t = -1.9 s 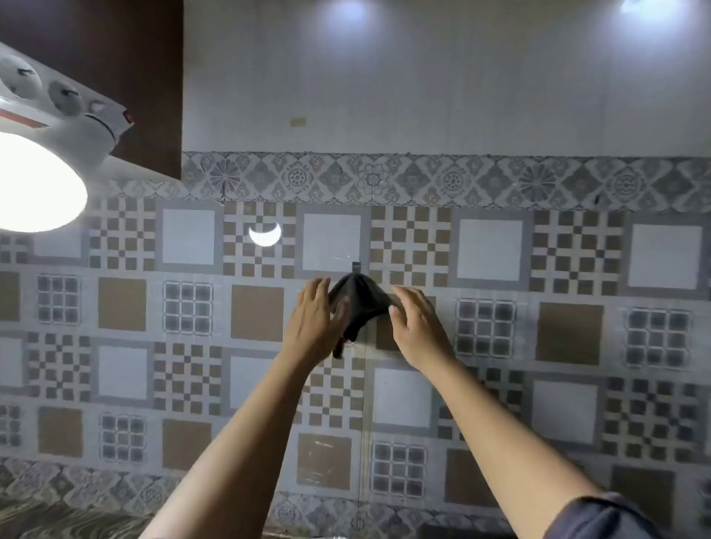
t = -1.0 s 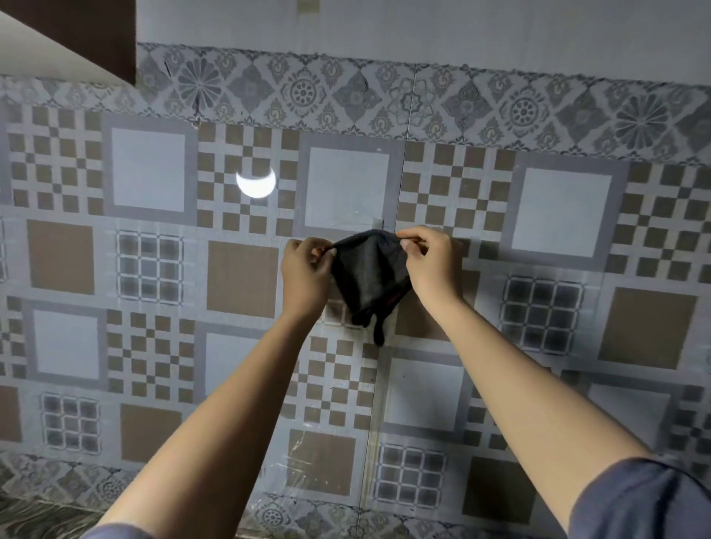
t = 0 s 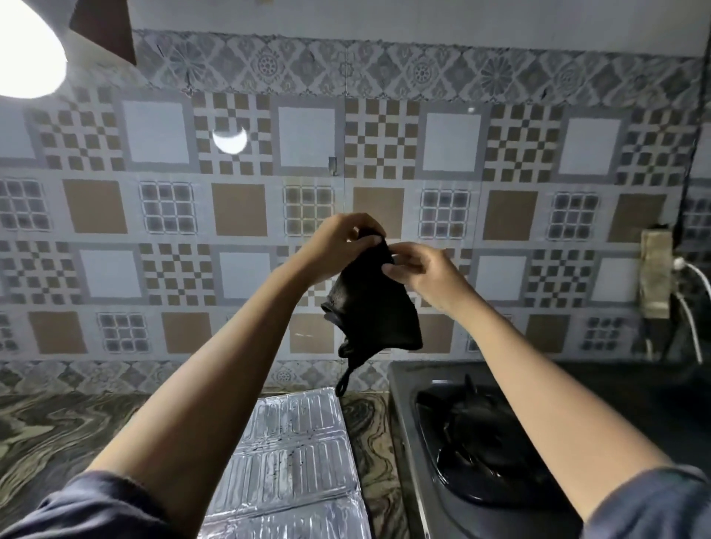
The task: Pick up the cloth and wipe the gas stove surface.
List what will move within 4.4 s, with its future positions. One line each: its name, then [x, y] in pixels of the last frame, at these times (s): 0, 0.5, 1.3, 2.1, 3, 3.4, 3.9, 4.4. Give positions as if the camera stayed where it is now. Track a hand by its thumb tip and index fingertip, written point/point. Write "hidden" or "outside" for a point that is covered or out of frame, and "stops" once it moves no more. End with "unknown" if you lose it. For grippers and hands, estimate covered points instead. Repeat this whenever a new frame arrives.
dark cloth with red trim and loop: [372, 306] [393, 337] [425, 361] [459, 356] [407, 374] [412, 389] [415, 383] [433, 373]
left hand: [377, 235]/[383, 234] [354, 300]/[350, 300] [398, 338]/[400, 326] [441, 347]/[437, 339] [406, 386]/[404, 377] [406, 392]/[399, 380] [404, 394]/[395, 378] [403, 381]/[398, 364]
right hand: [383, 264]/[379, 251] [378, 281]/[378, 288] [439, 330]/[449, 303] [469, 327]/[459, 317] [408, 359]/[405, 344] [390, 376]/[389, 353] [384, 372]/[384, 351] [411, 369]/[402, 351]

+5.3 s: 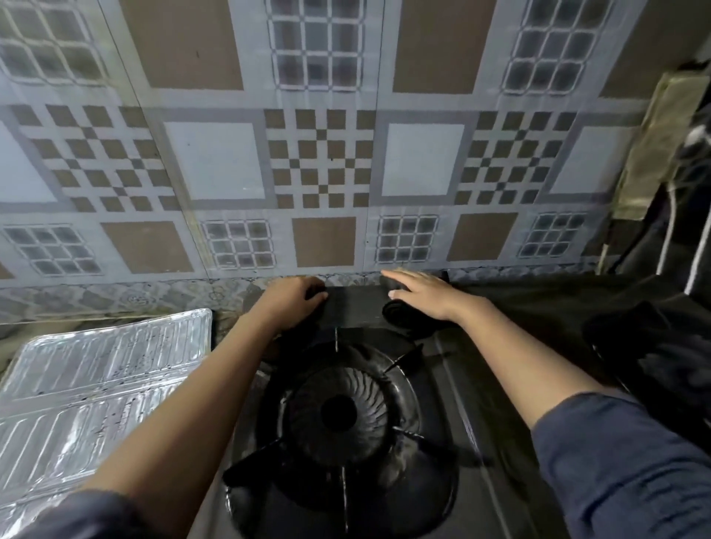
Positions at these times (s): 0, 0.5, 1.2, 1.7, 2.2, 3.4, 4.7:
dark cloth with red trim and loop: [413, 304] [429, 306] [530, 304] [587, 292] [604, 283] [549, 310] [473, 337]
left hand: [325, 293]/[321, 283] [376, 285]/[374, 284] [457, 282]/[450, 282] [520, 282]/[513, 279] [534, 283]/[525, 279] [445, 292]/[433, 282] [393, 313]/[381, 296]
right hand: [387, 291]/[380, 270] [412, 289]/[404, 267] [507, 287]/[496, 263] [567, 279]/[558, 259] [603, 270]/[603, 258] [533, 298]/[536, 276] [470, 349]/[442, 323]

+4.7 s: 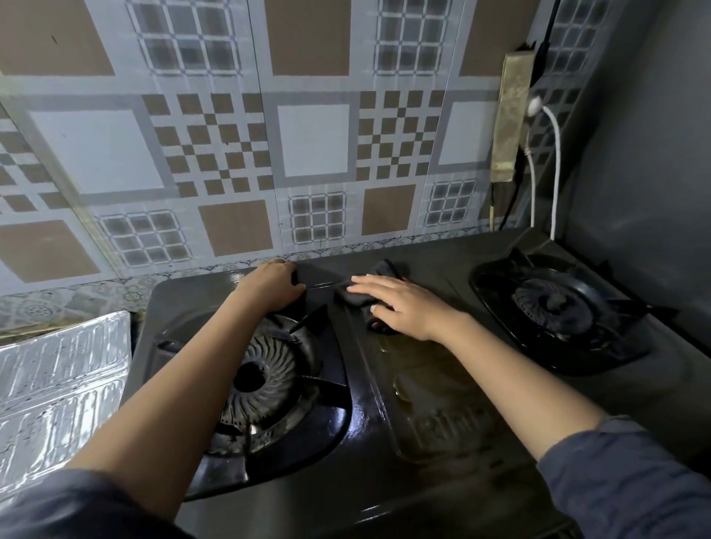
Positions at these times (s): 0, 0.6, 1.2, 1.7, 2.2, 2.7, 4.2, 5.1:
dark cloth with red trim and loop: [373, 295] [437, 287] [437, 297] [423, 304] [363, 306] [412, 324] [463, 382] [521, 401]
left hand: [305, 284]/[295, 271] [365, 285]/[354, 275] [380, 321]/[369, 306] [353, 341]/[357, 322] [344, 338]/[345, 327] [347, 361]/[335, 366] [352, 386]/[347, 366] [359, 467]/[340, 413]
right hand: [371, 305]/[347, 286] [422, 277]/[419, 257] [428, 292]/[425, 270] [409, 300]/[401, 276] [350, 313]/[330, 292] [397, 326]/[379, 302] [454, 386]/[427, 354] [493, 400]/[488, 360]

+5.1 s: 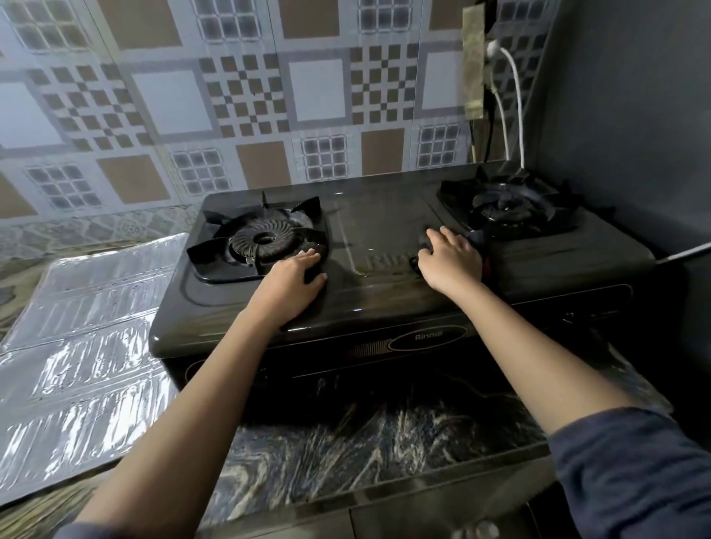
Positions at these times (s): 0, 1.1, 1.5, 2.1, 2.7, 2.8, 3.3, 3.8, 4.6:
dark cloth with red trim and loop: [451, 251] [366, 274] [396, 269] [459, 258] [533, 250] [557, 250] [600, 238] [570, 263] [474, 282]
left hand: [325, 272]/[317, 247] [320, 274]/[313, 255] [327, 271]/[322, 264] [371, 265]/[373, 258] [410, 250]/[406, 244] [421, 248]/[417, 241] [431, 245]/[425, 235] [390, 254]/[386, 244] [334, 271]/[333, 253]
right hand: [427, 246]/[431, 228] [359, 283]/[339, 261] [381, 271]/[373, 247] [441, 263]/[435, 241] [524, 258]/[514, 239] [549, 257]/[538, 237] [597, 237]/[593, 225] [565, 257]/[580, 245] [459, 282]/[478, 266]

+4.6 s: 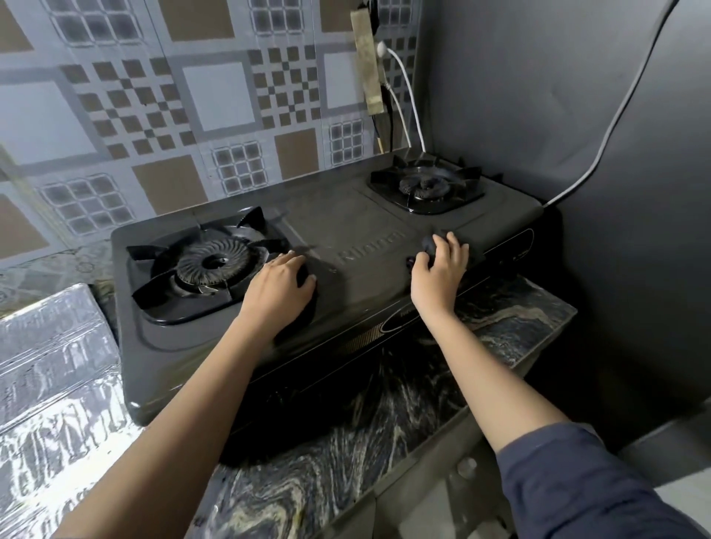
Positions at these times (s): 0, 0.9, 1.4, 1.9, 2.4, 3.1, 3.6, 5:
dark cloth with red trim and loop: [435, 252] [381, 274] [368, 276] [361, 281] [356, 284] [267, 320] [215, 345] [228, 355]
left hand: [313, 274]/[302, 258] [296, 292]/[278, 269] [294, 294]/[276, 278] [254, 349]/[201, 317] [221, 398]/[133, 389] [188, 410]/[123, 391] [189, 432]/[144, 414] [193, 445]/[150, 432]
right hand: [425, 255]/[433, 238] [358, 284]/[358, 259] [345, 290]/[338, 260] [340, 298]/[330, 267] [338, 303]/[328, 277] [238, 349]/[228, 312] [177, 376]/[153, 342] [214, 399]/[179, 375]

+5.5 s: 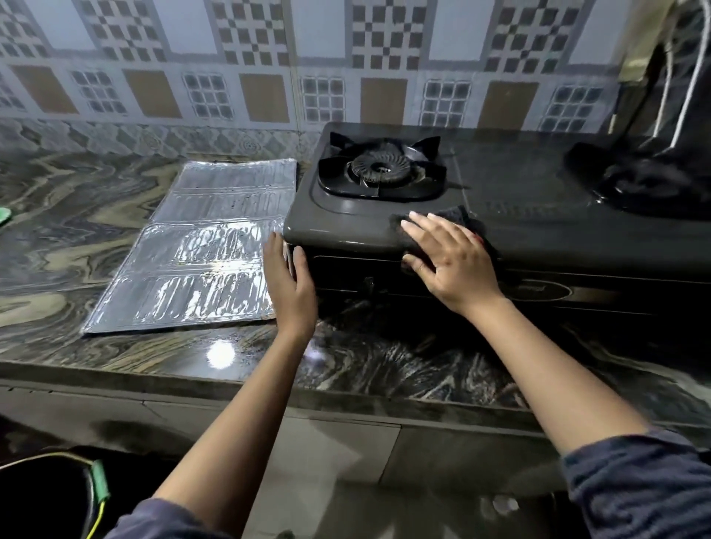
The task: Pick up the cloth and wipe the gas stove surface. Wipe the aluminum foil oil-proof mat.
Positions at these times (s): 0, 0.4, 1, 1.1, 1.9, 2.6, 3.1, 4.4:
dark cloth with red trim and loop: [438, 231] [516, 241] [585, 241] [590, 242] [553, 220] [311, 105] [240, 107] [273, 177]
left hand: [299, 246]/[280, 228] [328, 231]/[304, 215] [329, 230]/[303, 215] [329, 230]/[303, 215] [324, 229]/[305, 219] [187, 172]/[177, 162] [145, 159]/[142, 160] [171, 208]/[160, 195]
right hand: [410, 253]/[410, 220] [486, 249]/[490, 223] [570, 235]/[566, 222] [577, 232]/[573, 222] [561, 201]/[561, 185] [316, 91]/[316, 81] [240, 95]/[241, 90] [264, 172]/[276, 163]

